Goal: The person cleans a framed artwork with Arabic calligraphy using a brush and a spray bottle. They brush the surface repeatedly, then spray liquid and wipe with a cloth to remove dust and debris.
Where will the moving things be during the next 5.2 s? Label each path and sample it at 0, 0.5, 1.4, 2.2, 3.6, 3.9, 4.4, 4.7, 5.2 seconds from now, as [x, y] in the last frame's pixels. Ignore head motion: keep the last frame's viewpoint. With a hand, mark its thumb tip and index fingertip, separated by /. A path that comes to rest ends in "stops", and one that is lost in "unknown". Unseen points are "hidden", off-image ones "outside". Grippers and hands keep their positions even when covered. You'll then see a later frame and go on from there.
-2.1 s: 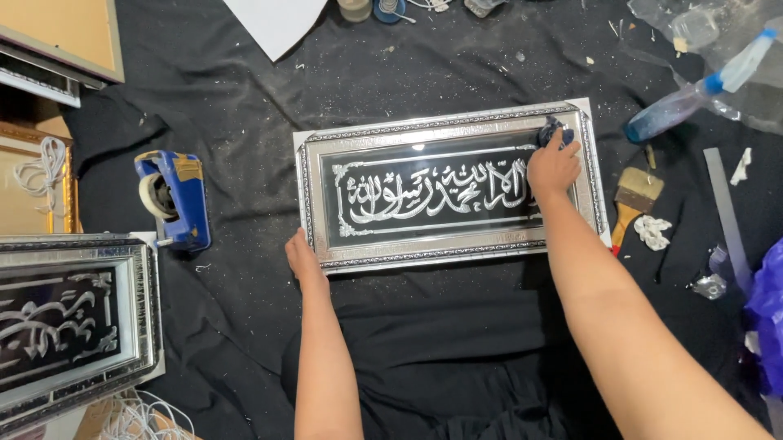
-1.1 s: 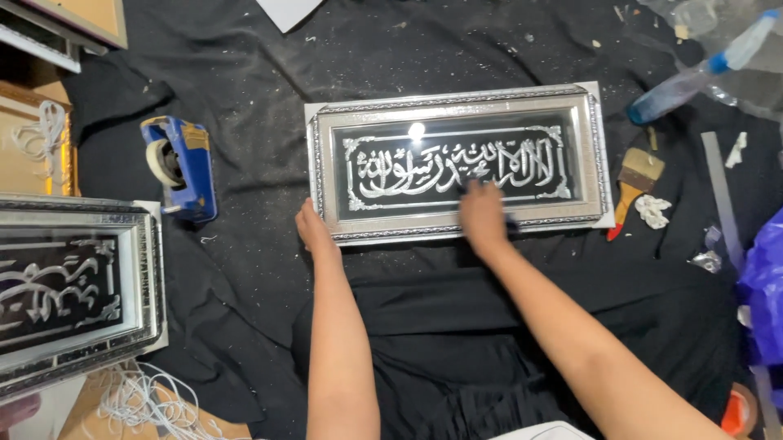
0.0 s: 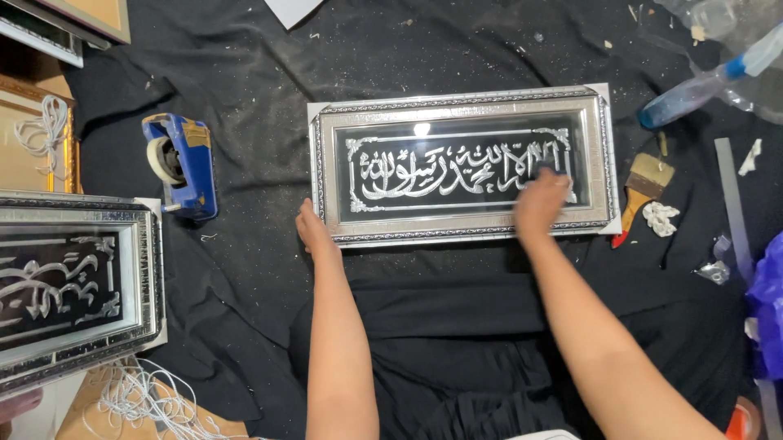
dark blue wiping cloth: [542, 178] [353, 184] [365, 155] [561, 120] [340, 140] [345, 212] [341, 136] [353, 208] [362, 133]
right hand: [534, 190]/[537, 179] [361, 203]/[346, 185] [344, 152]/[356, 153] [539, 141]/[541, 119] [345, 157]/[338, 138] [352, 229]/[344, 217] [350, 136]/[349, 135] [364, 210]/[346, 212] [375, 135]/[361, 135]

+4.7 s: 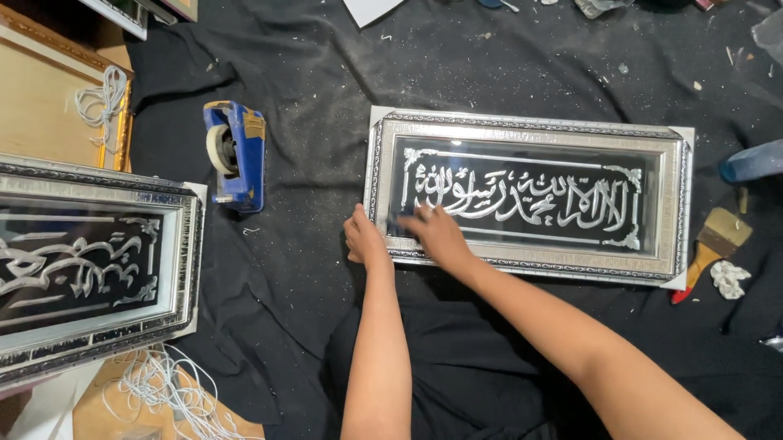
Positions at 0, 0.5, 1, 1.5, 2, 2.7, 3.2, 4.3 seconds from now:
dark blue wiping cloth: [405, 221] [427, 146] [420, 157] [425, 155] [426, 157] [426, 165] [421, 154] [424, 174]
right hand: [416, 225]/[397, 224] [440, 149]/[425, 147] [433, 166]/[422, 157] [435, 164]/[425, 154] [435, 164]/[427, 156] [427, 176]/[421, 169] [429, 157]/[427, 146] [426, 184]/[426, 183]

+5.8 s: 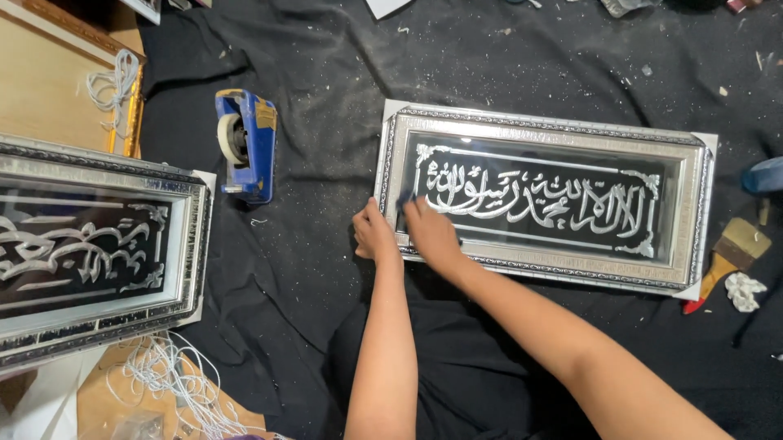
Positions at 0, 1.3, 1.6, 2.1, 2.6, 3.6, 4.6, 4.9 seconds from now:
dark blue wiping cloth: [407, 202] [481, 150] [488, 228] [508, 187] [531, 150] [543, 232] [587, 170] [590, 212]
right hand: [409, 221]/[411, 217] [484, 155]/[480, 153] [497, 236]/[483, 234] [511, 190]/[499, 186] [545, 154]/[536, 150] [558, 239]/[543, 231] [605, 182]/[594, 167] [604, 223]/[586, 211]

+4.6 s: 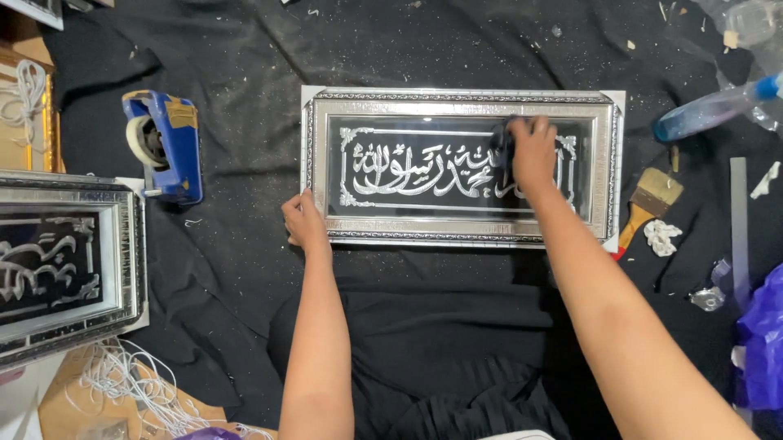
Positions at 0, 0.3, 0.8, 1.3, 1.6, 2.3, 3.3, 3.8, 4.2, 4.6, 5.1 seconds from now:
dark blue wiping cloth: [507, 137] [513, 178] [533, 125] [538, 161] [544, 148] [558, 128] [558, 204] [559, 124] [401, 120] [334, 131] [554, 164]
left hand: [306, 191]/[304, 199] [305, 193]/[304, 201] [306, 193]/[304, 200] [305, 190]/[304, 199] [305, 192]/[302, 200] [313, 188]/[298, 192] [321, 173]/[296, 169] [324, 175]/[296, 167] [325, 175]/[297, 168] [319, 172]/[298, 166] [312, 174]/[297, 170]
right hand: [525, 147]/[512, 133] [527, 187]/[509, 177] [549, 130]/[540, 125] [546, 160]/[541, 165] [559, 158]/[549, 146] [578, 127]/[571, 125] [572, 207]/[582, 205] [553, 138]/[558, 132] [401, 140]/[402, 130] [341, 148]/[334, 133] [557, 175]/[563, 152]

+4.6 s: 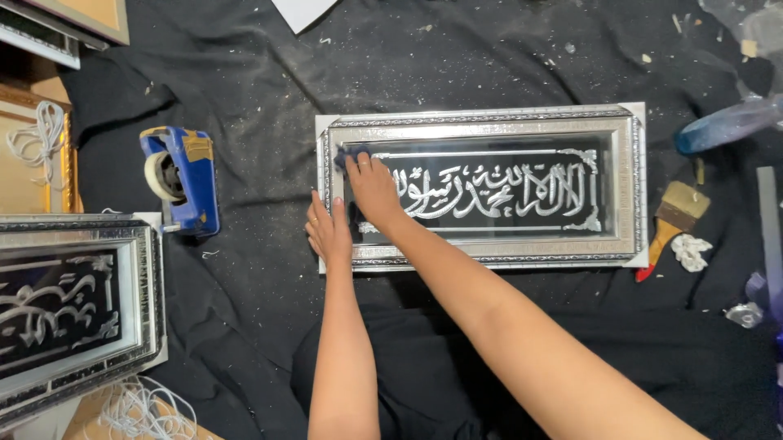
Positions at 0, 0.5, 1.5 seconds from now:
dark blue wiping cloth: [350, 156] [574, 181] [375, 212]
right hand: [358, 173]/[350, 159] [578, 192]/[584, 168] [382, 218]/[369, 206]

